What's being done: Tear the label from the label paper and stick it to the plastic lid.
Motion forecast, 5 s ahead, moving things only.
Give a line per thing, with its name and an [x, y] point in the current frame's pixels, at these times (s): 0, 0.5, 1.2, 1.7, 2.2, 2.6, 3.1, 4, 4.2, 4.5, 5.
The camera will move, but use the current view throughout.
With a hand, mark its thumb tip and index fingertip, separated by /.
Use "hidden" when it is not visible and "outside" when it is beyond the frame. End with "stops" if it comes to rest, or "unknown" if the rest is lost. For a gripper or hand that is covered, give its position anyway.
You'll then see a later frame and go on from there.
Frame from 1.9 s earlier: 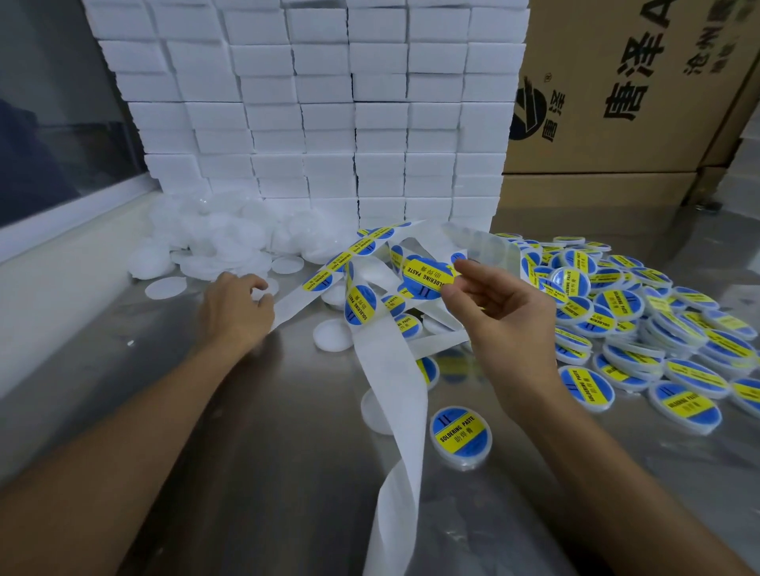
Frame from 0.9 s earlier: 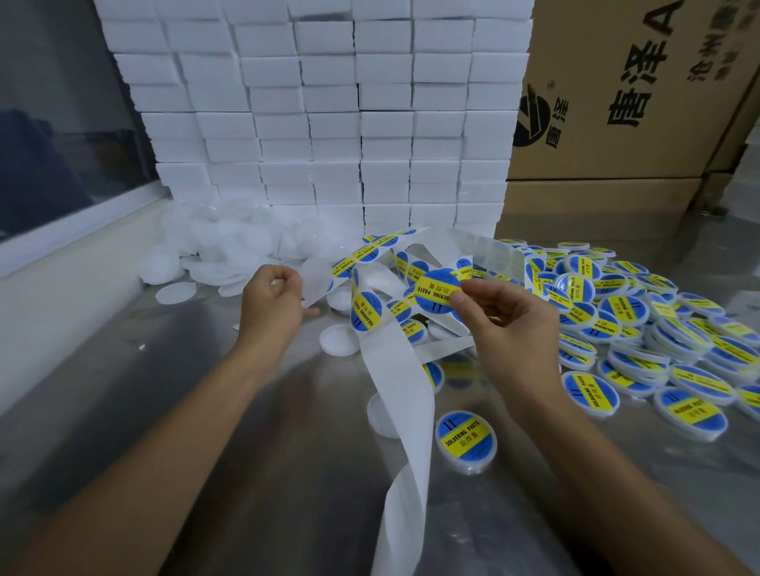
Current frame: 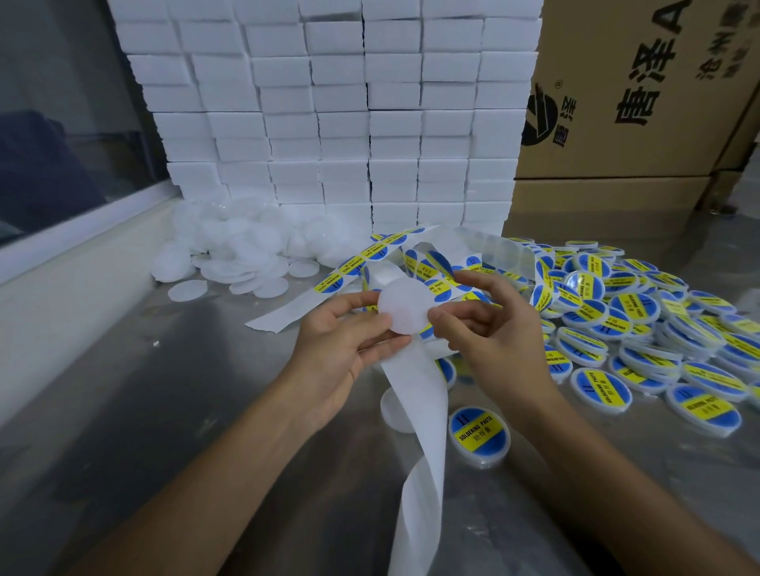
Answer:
round blue and yellow label: [438, 261] [439, 282] [411, 307] [411, 310] [416, 312] [420, 304] [420, 299] [434, 326] [429, 319] [427, 338] [408, 336]
round translucent plastic lid: [405, 305] [395, 301] [407, 308] [409, 310] [414, 312] [418, 304] [419, 299] [433, 326] [428, 318] [426, 338] [408, 336]
left hand: [389, 318]/[385, 300] [379, 314]/[376, 303] [394, 318]/[388, 303] [397, 318]/[391, 305] [403, 326]/[397, 309] [410, 325]/[400, 317] [395, 311]/[399, 307] [413, 327]/[416, 330] [408, 322]/[410, 328] [410, 316]/[414, 330] [393, 297]/[407, 320]
right hand: [432, 312]/[451, 277] [460, 288]/[458, 283] [433, 307]/[435, 300] [431, 309]/[434, 303] [431, 314]/[435, 307] [433, 305]/[439, 287] [413, 318]/[433, 276] [444, 299]/[433, 302] [415, 327]/[423, 298] [435, 305]/[442, 329] [400, 359]/[408, 309]

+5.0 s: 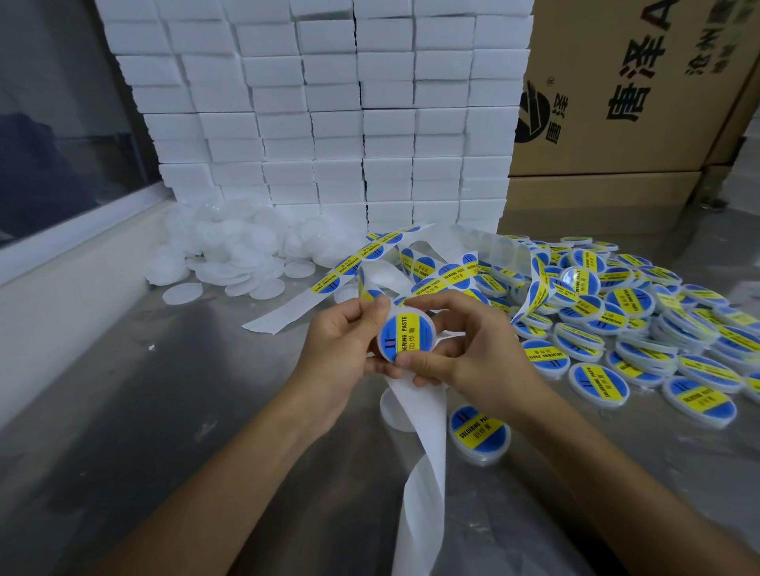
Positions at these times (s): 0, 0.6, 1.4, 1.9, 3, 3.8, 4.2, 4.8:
long white label backing strip: [420, 394] [420, 394] [420, 394] [407, 355] [402, 343] [409, 338] [397, 327] [421, 392]
round blue and yellow label: [407, 335] [427, 311] [420, 318] [562, 280] [590, 312] stops
round translucent plastic lid: [407, 335] [427, 311] [420, 318] [562, 280] [590, 314] stops
round blue and yellow label: hidden hidden hidden [375, 309] [399, 300] [411, 296] [452, 295] [436, 289]
round blue and yellow label: hidden hidden hidden hidden [395, 271] [395, 273] [416, 276] [388, 373]
left hand: [391, 296]/[405, 319] [422, 333]/[409, 303] [397, 319]/[399, 302] [415, 335]/[377, 338] [392, 332]/[392, 295] [400, 334]/[405, 302] [392, 338]/[388, 312] [265, 295]/[265, 285]
right hand: [399, 358]/[406, 308] [444, 296]/[444, 295] [404, 342]/[415, 312] [543, 280]/[558, 277] [439, 311]/[438, 303] [430, 316]/[432, 319] [475, 290]/[470, 292] [450, 300]/[460, 266]

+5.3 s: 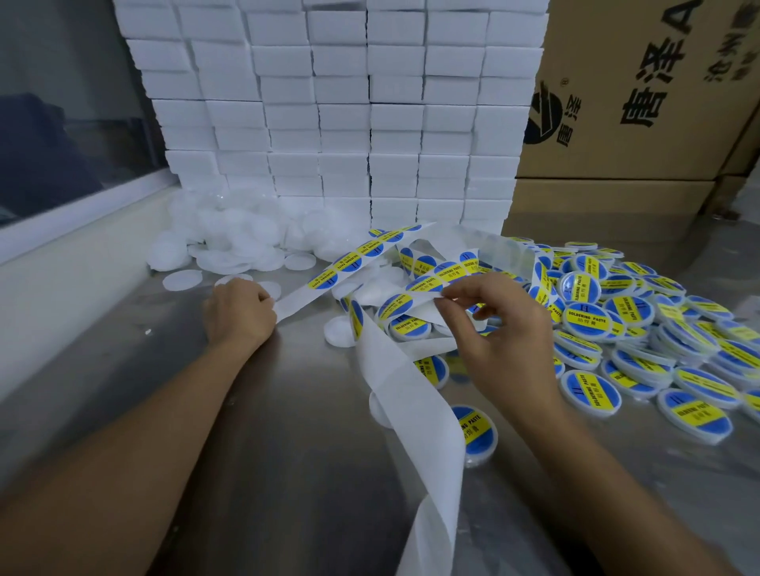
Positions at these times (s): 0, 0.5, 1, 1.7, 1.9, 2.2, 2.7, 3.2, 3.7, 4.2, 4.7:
round blue and yellow label: [430, 297] [428, 271] [407, 272] [436, 277] [407, 303] [401, 308] [402, 312] [412, 297] [413, 308] [424, 317] [425, 310]
round translucent plastic lid: [267, 290] [291, 297] [381, 302] [383, 303] [389, 305] [394, 309] [397, 312] [406, 296] [412, 308] [421, 317] [423, 309]
left hand: [254, 302]/[265, 310] [297, 293]/[303, 290] [350, 292]/[364, 297] [371, 311]/[368, 302] [377, 311]/[374, 303] [380, 314]/[377, 305] [389, 316]/[379, 308] [393, 316]/[387, 310] [392, 313]/[416, 302] [399, 321]/[422, 293] [404, 326]/[427, 300]
right hand: [441, 300]/[444, 297] [436, 308]/[437, 283] [406, 320]/[418, 288] [456, 283]/[454, 286] [429, 305]/[429, 309] [424, 310]/[424, 310] [421, 311]/[422, 312] [414, 304]/[432, 281] [430, 297]/[429, 298] [418, 307]/[429, 304] [406, 320]/[422, 300]

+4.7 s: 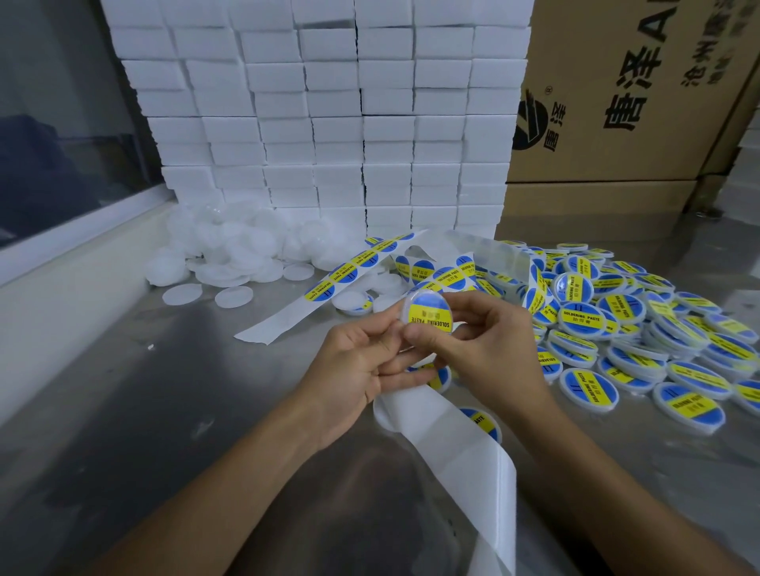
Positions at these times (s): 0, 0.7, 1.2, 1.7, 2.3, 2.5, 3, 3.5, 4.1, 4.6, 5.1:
long white label backing strip: [413, 404] [413, 404] [413, 404] [398, 390] [368, 344] [360, 335] [372, 328] [431, 370] [414, 354] [397, 359] [401, 359]
round blue and yellow label: [429, 315] [407, 321] [413, 327] [563, 293] [569, 289] stops
round translucent plastic lid: [427, 315] [407, 321] [412, 327] [563, 293] [569, 290] stops
round blue and yellow label: [382, 375] [382, 375] [382, 375] [377, 378] hidden hidden hidden [415, 346] [409, 316] [399, 312] [397, 314]
left hand: [407, 331]/[429, 305] [375, 314]/[394, 300] [382, 317]/[394, 311] [374, 339]/[359, 327] [352, 350]/[353, 341] [358, 341]/[350, 332] [366, 332]/[365, 289] [391, 322]/[381, 263] [409, 349]/[413, 336] [390, 332]/[388, 357] [388, 335]/[379, 362]
right hand: [409, 326]/[423, 305] [414, 330]/[416, 300] [390, 352]/[410, 294] [542, 289]/[561, 285] [532, 276]/[530, 288] [506, 274]/[499, 295] [402, 336]/[400, 336] [410, 327]/[405, 343] [431, 318]/[427, 310] [401, 339]/[397, 332] [409, 334]/[411, 334]

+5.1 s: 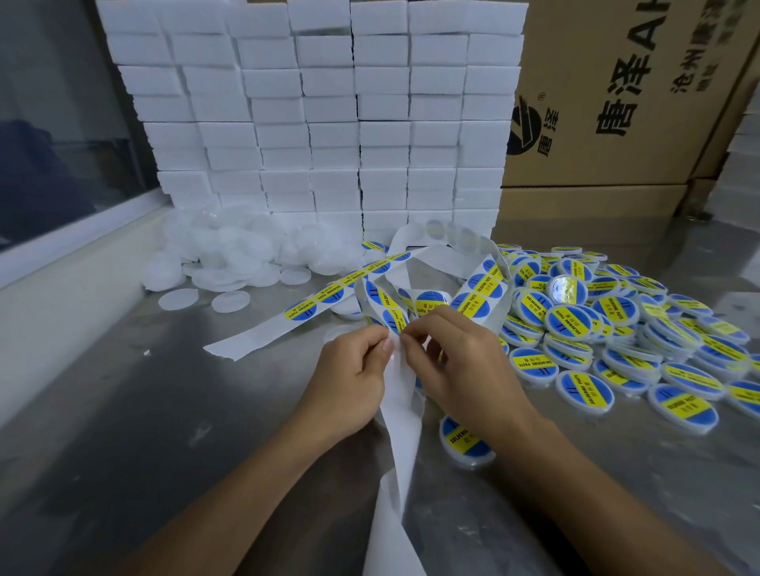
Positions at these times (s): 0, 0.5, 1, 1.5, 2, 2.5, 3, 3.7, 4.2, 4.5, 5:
long white label backing strip: [399, 362] [392, 351] [376, 346] [399, 357] stops
round blue and yellow label: [394, 318] [442, 346] [435, 331] [385, 314] [408, 303] [410, 301] [414, 292] [433, 264] [432, 283] [407, 301] [407, 304]
round translucent plastic lid: [230, 302] [230, 302] [230, 302] [230, 302] [234, 298] [239, 301] [294, 280] [394, 301] [388, 301] [397, 303] [403, 304]
left hand: [386, 338]/[377, 366] [374, 336]/[383, 349] [364, 343]/[353, 343] [361, 346]/[376, 343] [234, 312]/[235, 320] [239, 304]/[241, 309] [279, 296]/[288, 293] [366, 292]/[379, 297] [373, 310]/[371, 302] [383, 312]/[379, 301] [388, 314]/[381, 300]
right hand: [407, 337]/[408, 338] [448, 312]/[448, 327] [451, 306]/[446, 305] [407, 322]/[405, 316] [417, 320]/[421, 309] [422, 314]/[424, 309] [425, 308]/[428, 305] [420, 309]/[440, 280] [449, 288]/[446, 290] [428, 305]/[426, 307] [426, 308]/[425, 309]

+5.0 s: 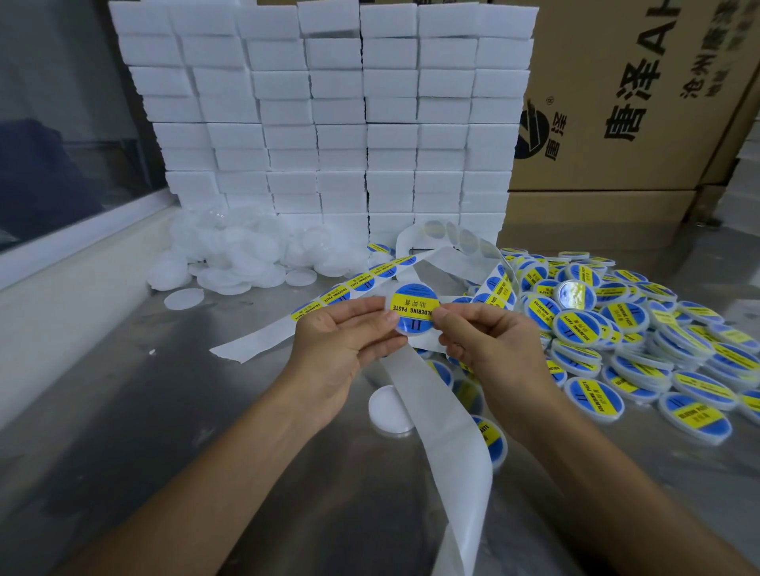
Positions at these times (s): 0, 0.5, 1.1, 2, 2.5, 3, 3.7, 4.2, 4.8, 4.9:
long white label backing strip: [410, 371] [410, 371] [410, 371] [410, 371] [410, 371] [410, 371] [410, 371] [420, 395] [428, 396] [428, 397]
round blue and yellow label: [414, 308] [419, 311] [424, 301] [437, 319] [434, 321] [431, 327] [426, 318] [547, 278] [571, 315] [576, 323]
round translucent plastic lid: [412, 308] [418, 311] [423, 301] [438, 319] [434, 321] [432, 327] [425, 318] [547, 279] [571, 317] [576, 324]
left hand: [396, 317]/[388, 303] [402, 322]/[394, 308] [404, 323]/[410, 303] [420, 334]/[434, 299] [409, 329]/[431, 301] [404, 327]/[421, 312] [401, 318]/[402, 304] [388, 341]/[353, 349] [388, 355]/[378, 353] [391, 353]/[378, 352]
right hand: [434, 312]/[433, 312] [435, 315]/[436, 312] [416, 324]/[437, 286] [442, 297]/[457, 312] [450, 303]/[459, 316] [445, 307]/[442, 310] [406, 346]/[419, 294] [525, 289]/[540, 279] [494, 295]/[505, 315] [439, 327]/[457, 328]

